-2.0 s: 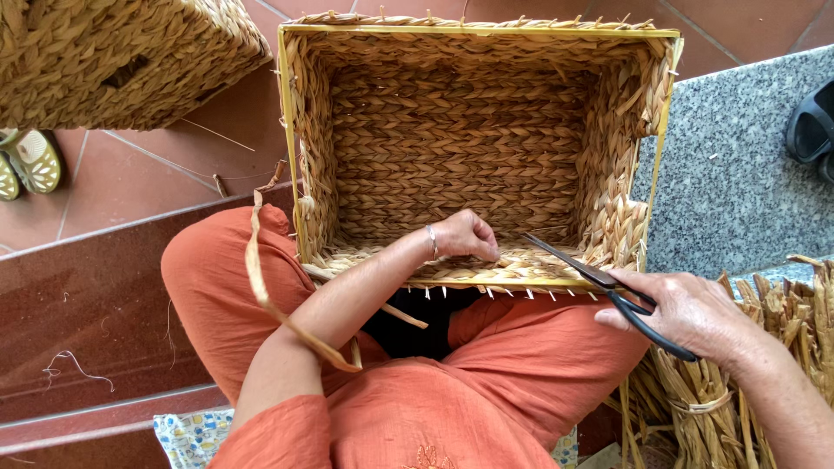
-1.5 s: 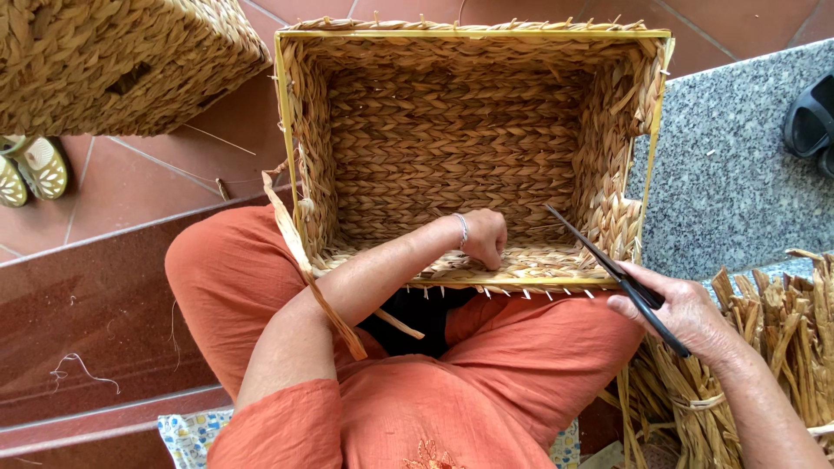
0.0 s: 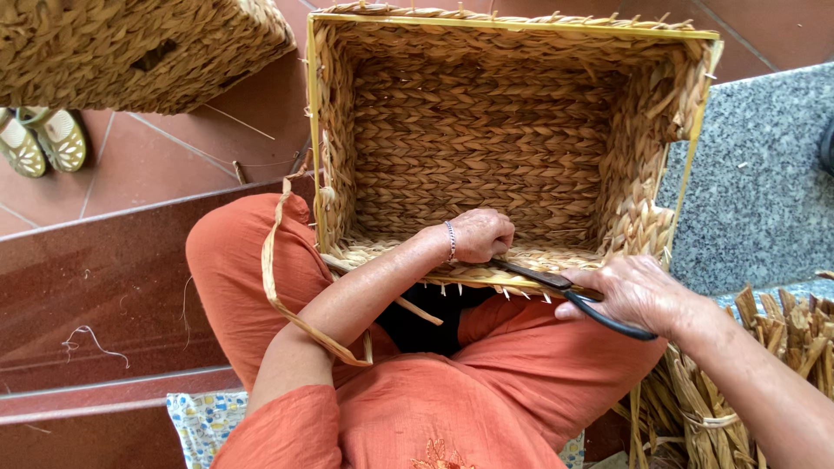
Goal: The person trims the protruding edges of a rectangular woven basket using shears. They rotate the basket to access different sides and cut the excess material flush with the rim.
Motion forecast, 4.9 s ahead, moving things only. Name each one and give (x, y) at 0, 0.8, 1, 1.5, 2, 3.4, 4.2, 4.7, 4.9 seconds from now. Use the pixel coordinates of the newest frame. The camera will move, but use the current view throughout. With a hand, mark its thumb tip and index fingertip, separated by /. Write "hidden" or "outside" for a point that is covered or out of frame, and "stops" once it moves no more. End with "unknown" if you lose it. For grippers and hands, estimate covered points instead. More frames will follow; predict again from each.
rectangular woven basket with yellow rim: (502, 154) (523, 149) (521, 152) (483, 156) (471, 159) (462, 155) stops
large black-handled shears: (571, 292) (576, 285) (599, 287) (717, 320) (717, 337) (679, 253) (662, 168) (656, 165) (668, 174)
left hand: (502, 247)/(498, 249) (365, 267)/(359, 264) (367, 272)/(358, 272) (371, 271)/(374, 270) (611, 252)/(594, 252) (565, 192)/(569, 179) (615, 85)/(608, 87) (615, 92)/(614, 99) (619, 93)/(618, 102)
right hand: (563, 315)/(560, 280) (568, 319)/(571, 257) (590, 322)/(594, 261) (698, 356)/(735, 294) (699, 372)/(736, 318) (667, 266)/(679, 260) (681, 133)/(642, 180) (675, 133)/(638, 176) (694, 141)/(642, 187)

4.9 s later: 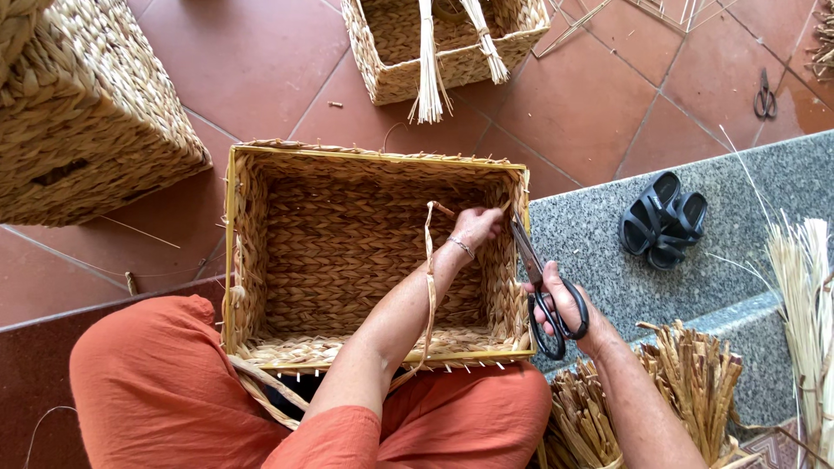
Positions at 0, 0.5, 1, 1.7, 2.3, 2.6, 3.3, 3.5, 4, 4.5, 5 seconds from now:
rectangular woven basket with yellow rim: (378, 255) (378, 255) (378, 255) (378, 255) (378, 255) (378, 255) (399, 277) (405, 272) (398, 265) (553, 337) outside
large black-handled shears: (540, 284) (544, 284) (543, 286) (531, 281) (529, 260) (525, 259) (544, 304) (550, 306) (561, 299) outside outside
left hand: (500, 214)/(500, 220) (509, 220)/(507, 225) (512, 218)/(508, 223) (504, 208)/(501, 217) (497, 210)/(500, 217) (498, 212)/(501, 219) (288, 332)/(279, 294) (252, 341)/(196, 302) (240, 329)/(247, 298) (304, 281)/(319, 239) (524, 377)/(554, 355)
right hand: (553, 263)/(523, 292) (556, 263)/(528, 291) (554, 265)/(528, 295) (533, 274)/(520, 291) (537, 236)/(516, 266) (525, 249)/(518, 271) (530, 321)/(553, 310) (529, 323)/(555, 305) (539, 317)/(568, 293) outside outside

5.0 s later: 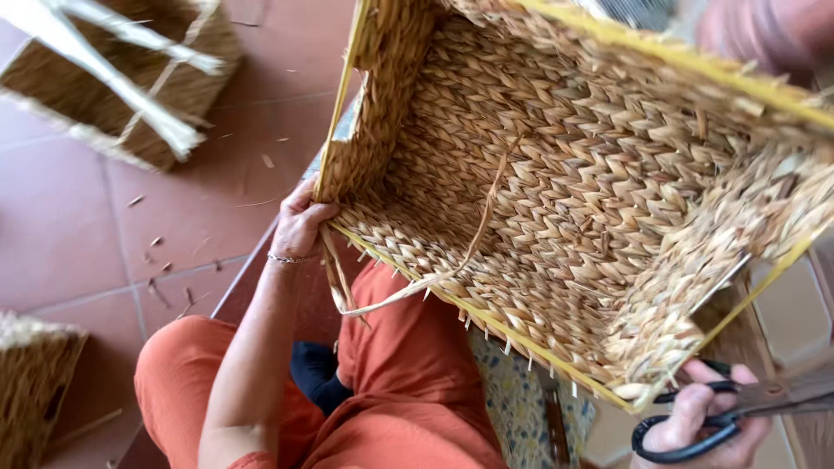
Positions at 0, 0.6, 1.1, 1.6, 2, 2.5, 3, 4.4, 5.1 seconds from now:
rectangular woven basket with yellow rim: (560, 169) (580, 217) (590, 211) (587, 212) (586, 209) (612, 204) (635, 203) (596, 193) (616, 211)
large black-handled shears: (745, 401) (686, 394) (565, 341) (551, 342) (547, 340) (589, 321) (613, 323) outside outside
left hand: (333, 206)/(334, 173) (379, 200)/(382, 166) (397, 218)/(404, 181) (424, 330)/(430, 330) (424, 322)/(411, 301) (466, 351)/(465, 347) (529, 251)/(530, 259) (509, 255)/(454, 202) (445, 246)/(418, 185)
right hand: (700, 389)/(730, 377) (644, 382)/(685, 386) (554, 358)/(575, 325) (543, 366)/(557, 328) (534, 364)/(553, 330) (573, 344)/(598, 311) (632, 367)/(603, 298) outside outside

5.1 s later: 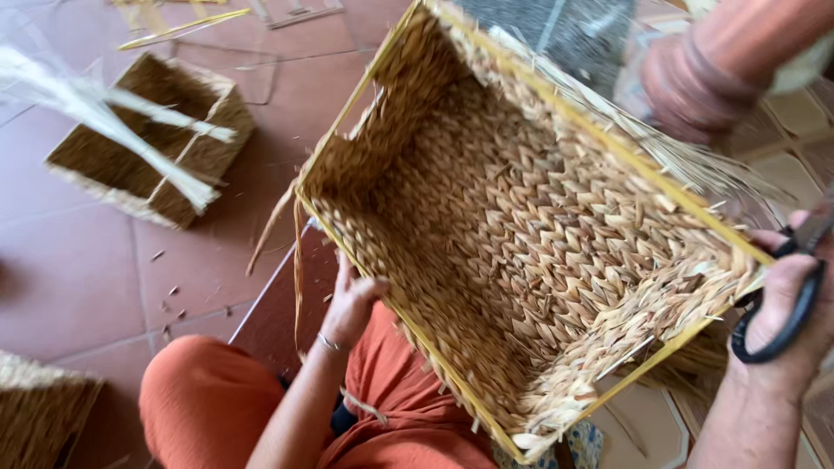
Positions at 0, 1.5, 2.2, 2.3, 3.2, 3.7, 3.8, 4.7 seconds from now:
rectangular woven basket with yellow rim: (515, 241) (236, 261) (223, 254) stops
large black-handled shears: (801, 248) (369, 240) (362, 263) (368, 263) (347, 257) (347, 253) (348, 252) (330, 271)
left hand: (380, 282)/(358, 233) (161, 300)/(129, 272) (177, 281)/(167, 257) (264, 279)/(269, 278) (339, 287)/(339, 288) (314, 299)/(321, 293) (322, 304)/(327, 302) (331, 304)/(334, 303)
right hand: (795, 270)/(799, 227) (364, 235)/(367, 245) (368, 279)/(360, 252) (374, 281)/(366, 250) (347, 275)/(352, 251) (348, 267)/(351, 247) (351, 267)/(347, 246) (328, 284)/(334, 271)

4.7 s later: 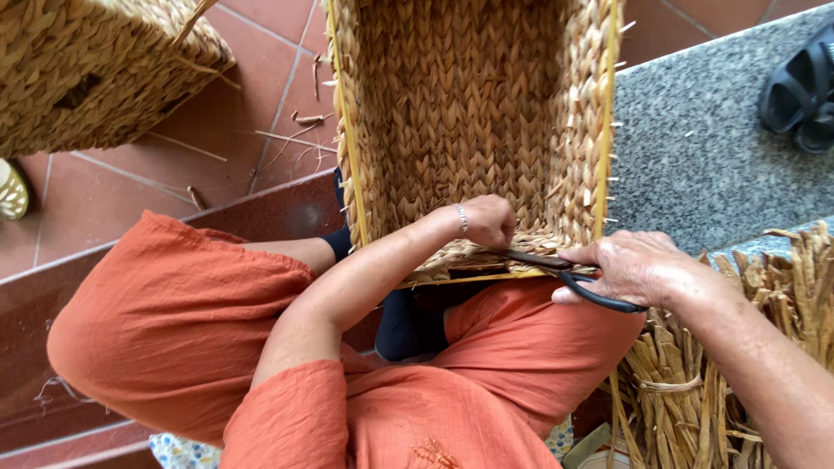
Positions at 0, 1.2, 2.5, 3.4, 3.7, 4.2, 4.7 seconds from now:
large black-handled shears: (566, 270) (510, 316) (495, 304) (503, 298) (495, 312) (493, 306) (505, 304)
left hand: (502, 243)/(504, 242) (403, 260)/(401, 259) (379, 272)/(366, 239) (386, 298)/(387, 288) (383, 297)/(385, 285) (382, 296)/(386, 285) (396, 286)/(399, 265)
right hand: (556, 299)/(563, 259) (510, 369)/(509, 282) (496, 349)/(494, 277) (502, 339)/(496, 268) (501, 358)/(490, 279) (492, 331)/(478, 287) (513, 343)/(505, 280)

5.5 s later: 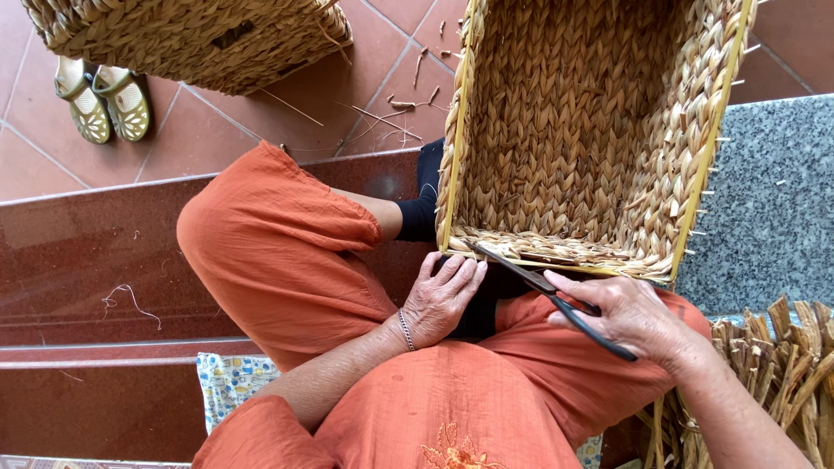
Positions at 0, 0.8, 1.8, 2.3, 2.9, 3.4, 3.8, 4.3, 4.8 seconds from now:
rectangular woven basket with yellow rim: (586, 115) (589, 115) (586, 120) (567, 114) (548, 107) stops
large black-handled shears: (550, 292) (538, 288) (585, 285) (699, 331) (704, 329) (718, 321) (711, 314) (683, 233) (668, 198)
left hand: (468, 292)/(483, 263) (468, 292)/(483, 263) (469, 286)/(483, 260) (489, 282)/(494, 269) (658, 219)/(646, 219) (654, 210)/(643, 211) (662, 212)/(645, 212) (660, 113)/(651, 117) (643, 120)/(636, 125)
right hand: (561, 323)/(554, 275) (539, 310)/(532, 263) (572, 308)/(583, 270) (735, 328)/(670, 328) (727, 329)/(680, 329) (754, 326)/(694, 315) (744, 322)/(683, 306) (721, 215)/(651, 239) (675, 179)/(647, 208)

